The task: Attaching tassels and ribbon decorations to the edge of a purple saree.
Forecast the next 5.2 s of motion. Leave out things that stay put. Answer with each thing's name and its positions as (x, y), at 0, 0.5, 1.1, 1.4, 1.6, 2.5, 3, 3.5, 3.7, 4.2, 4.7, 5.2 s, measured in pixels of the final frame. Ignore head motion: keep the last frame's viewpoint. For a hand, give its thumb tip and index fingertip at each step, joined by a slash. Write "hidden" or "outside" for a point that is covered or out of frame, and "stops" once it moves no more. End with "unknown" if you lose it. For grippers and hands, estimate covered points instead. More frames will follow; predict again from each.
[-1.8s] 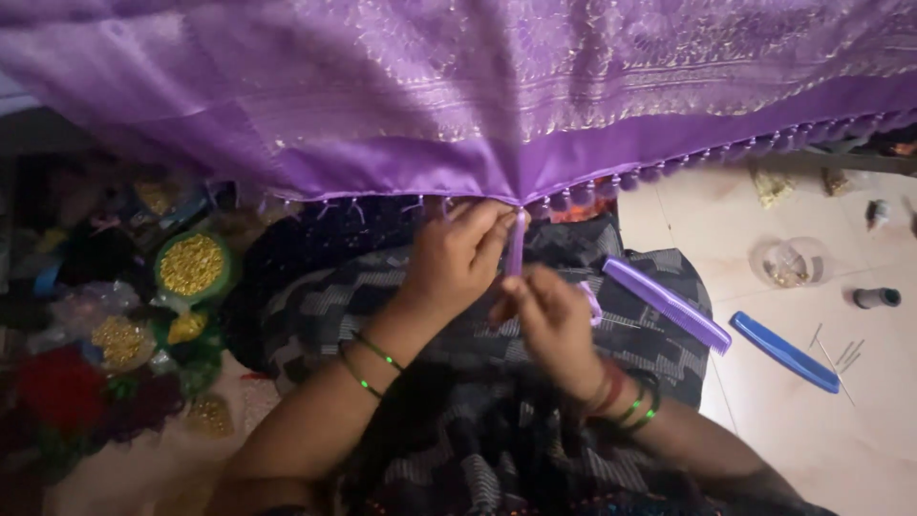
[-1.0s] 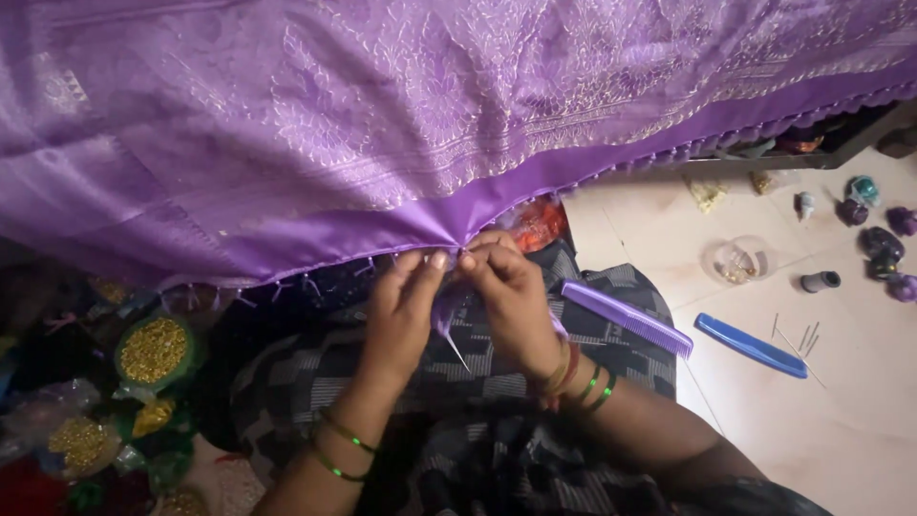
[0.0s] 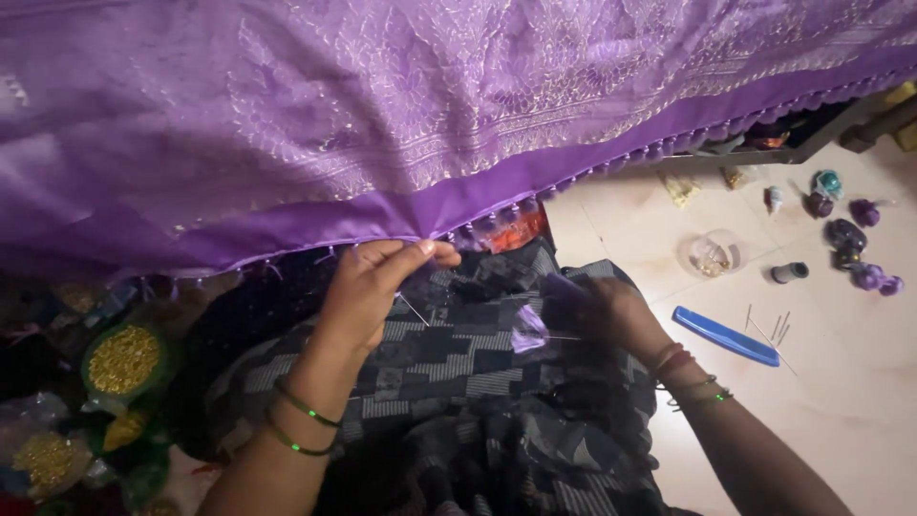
purple comb: (580, 301) (540, 250) (529, 249) (514, 291) (510, 250) (468, 370) (446, 391) stops
purple silk thread bundle: (418, 275) (436, 300) (429, 291) (425, 286) (427, 286) (437, 284) (427, 291) (436, 295) (433, 302) (434, 302) (442, 298) (443, 294)
left hand: (427, 248)/(445, 252) (429, 249)/(449, 254) (427, 250)/(443, 252) (421, 255)/(445, 260) (425, 253)/(439, 260) (428, 252)/(441, 252) (425, 276)/(419, 265) (446, 262)/(459, 258) (443, 260)/(456, 257) stops
right hand: (583, 315)/(581, 282) (497, 276)/(463, 270) (472, 266)/(443, 285) (471, 313)/(445, 333) (465, 293)/(441, 286) (470, 380)/(462, 365) (436, 259)/(426, 269) (448, 292)/(431, 277) (429, 335)/(409, 319) (414, 334)/(400, 328) (456, 315)/(439, 302) (457, 308)/(444, 300)

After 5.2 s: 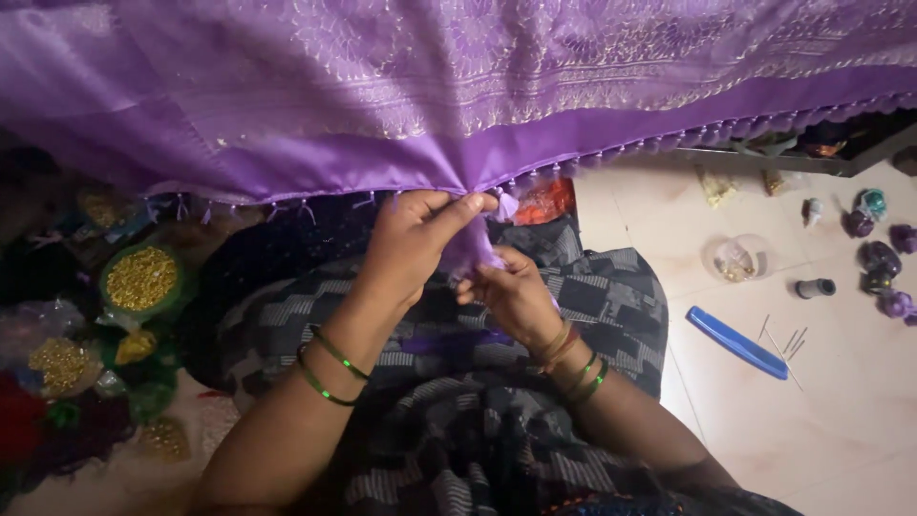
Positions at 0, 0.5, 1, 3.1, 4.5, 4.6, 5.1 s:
purple silk thread bundle: (471, 247) (472, 248) (459, 241) (456, 254) (488, 232) (490, 238) (480, 233)
right hand: (481, 265)/(469, 255) (475, 275)/(470, 273) (527, 230)/(521, 212) (521, 246)/(494, 226) (616, 224)/(609, 231) (523, 255)/(516, 250) (484, 257)/(496, 234)

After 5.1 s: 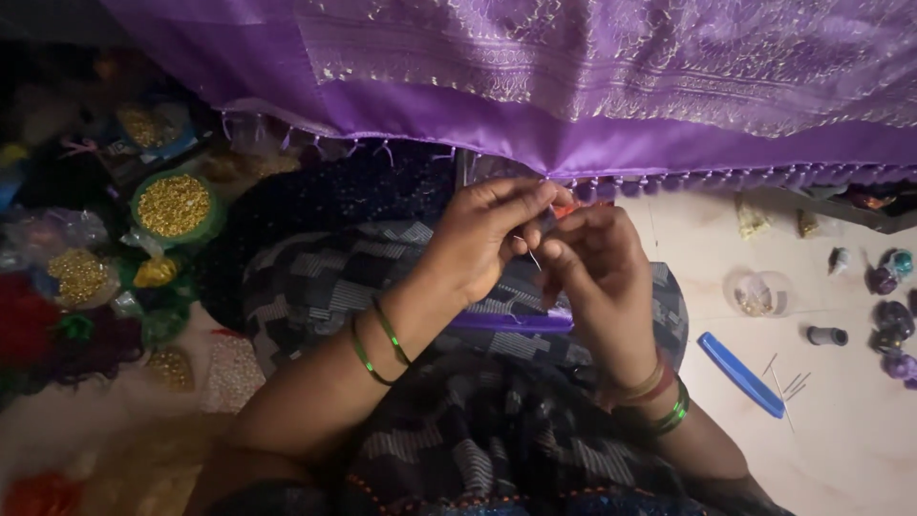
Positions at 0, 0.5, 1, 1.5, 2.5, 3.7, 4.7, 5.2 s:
purple silk thread bundle: (545, 222) (549, 216) (549, 220) (510, 251) hidden (540, 202) (535, 202) (535, 219)
left hand: (543, 191)/(560, 199) (535, 185)/(552, 189) (547, 191)/(555, 194) (541, 215)/(546, 216) (531, 196)/(528, 182) (506, 193)/(505, 181) (503, 192)/(501, 184) (518, 199)/(519, 186)
right hand: (547, 247)/(564, 227) (556, 283)/(574, 250) (525, 264)/(548, 229) (593, 183)/(587, 173) (533, 156)/(521, 137) (532, 168)/(518, 145) (525, 166)/(510, 150) (541, 191)/(542, 186)

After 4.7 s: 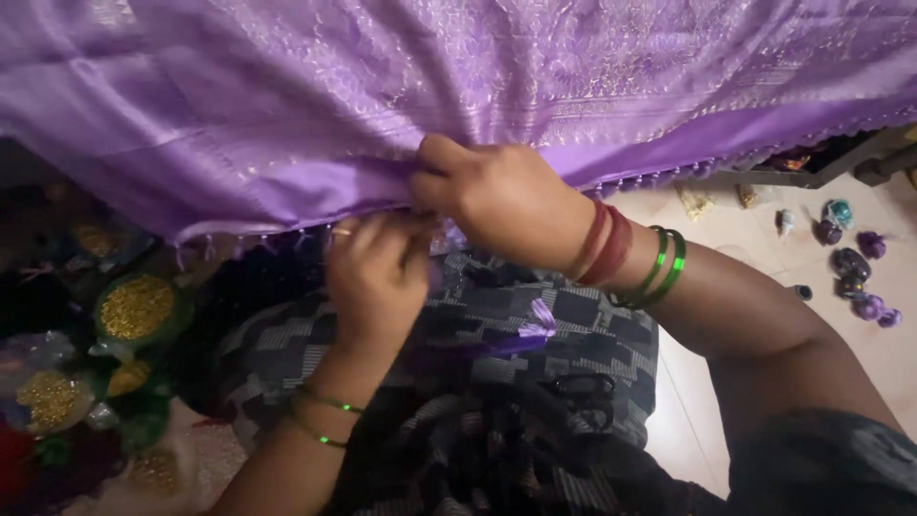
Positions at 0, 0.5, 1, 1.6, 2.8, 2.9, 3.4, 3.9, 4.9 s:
purple silk thread bundle: (444, 241) (462, 249) (454, 260) stops
left hand: (432, 231)/(427, 224) (453, 231)/(451, 220) (446, 223)/(438, 221) (456, 231)/(446, 227) (451, 235)/(452, 231) (453, 235)/(450, 229) (463, 253)/(461, 247) (482, 263)/(473, 245) (457, 232)/(450, 236)
right hand: (445, 203)/(428, 192) (470, 221)/(470, 216) (476, 223)/(470, 222) (476, 225)/(476, 219) (477, 246)/(455, 221) (476, 239)/(459, 216) (493, 222)/(485, 212) (486, 246)/(484, 240) (500, 233)/(496, 216)

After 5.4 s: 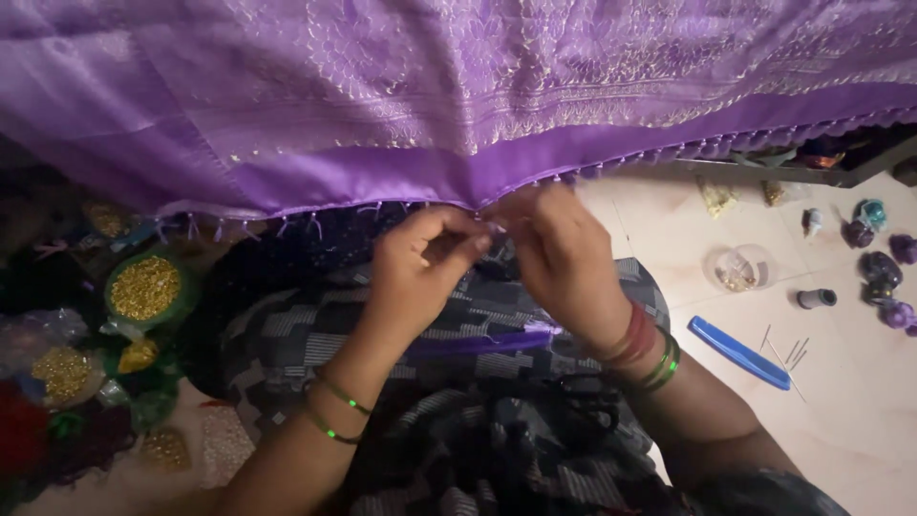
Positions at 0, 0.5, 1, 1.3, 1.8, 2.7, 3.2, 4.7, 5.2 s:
purple silk thread bundle: (487, 251) (487, 251) (487, 251) (487, 251) (487, 251) (487, 251) (459, 262) (439, 249) (440, 247)
black-handled scissors: (580, 401) (580, 401) (580, 401) (580, 401) (580, 401) (577, 404) (666, 426) (588, 261) (544, 231)
threaded sewing needle: hidden hidden hidden hidden (449, 237) (435, 210) hidden hidden hidden
left hand: (483, 242)/(482, 232) (456, 242)/(448, 237) (472, 242)/(464, 238) (475, 247)/(468, 239) (447, 224)/(442, 230) (443, 222)/(439, 221) (461, 208)/(454, 208) (456, 196)/(462, 195) (460, 207)/(461, 207)
right hand: (508, 228)/(498, 203) (477, 247)/(463, 222) (491, 239)/(486, 227) (522, 231)/(520, 209) (509, 240)/(508, 232) (606, 433)/(585, 400) (666, 450)/(640, 418) (608, 318)/(635, 288) (579, 292)/(616, 257)

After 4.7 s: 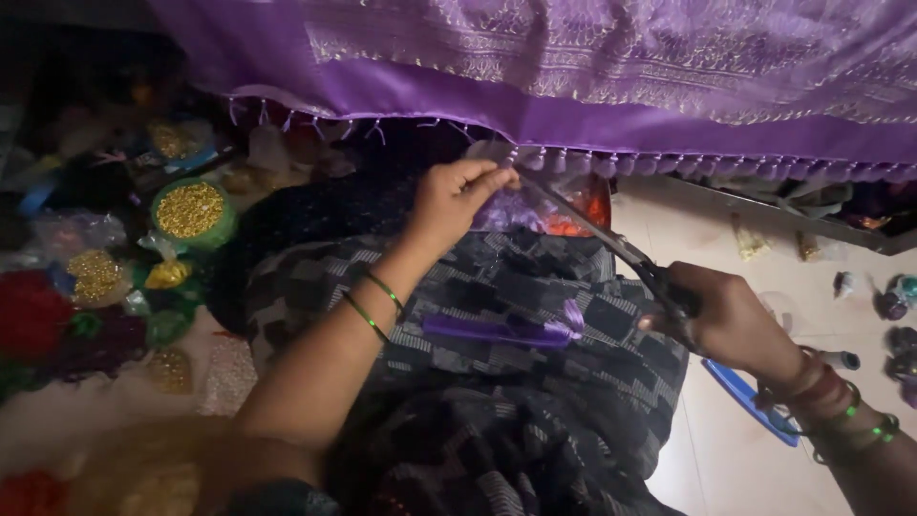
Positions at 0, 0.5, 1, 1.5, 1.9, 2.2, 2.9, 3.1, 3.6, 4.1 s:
purple silk thread bundle: (497, 208) (493, 212) (492, 215) (499, 214) (549, 222) (543, 226) (577, 224) (593, 225) (652, 238) (722, 213)
black-handled scissors: (630, 258) (596, 216) (592, 220) (603, 396) hidden hidden hidden hidden (612, 426) (612, 426)
left hand: (507, 176)/(512, 178) (506, 191)/(506, 192) (503, 192)/(504, 188) (499, 188)/(511, 193) (542, 161)/(557, 171) (547, 158)/(564, 167) (571, 147)/(594, 155) (597, 137)/(620, 144) (588, 152)/(606, 159) (495, 262)/(494, 263)
right hand: (636, 322)/(667, 300) (613, 290)/(655, 263) (609, 292)/(653, 272) (631, 417)/(600, 393) (512, 285)/(507, 240) (502, 275)/(492, 267) (530, 280)/(519, 256) (528, 286)/(514, 273) (684, 265)/(676, 243) (762, 211)/(748, 206)

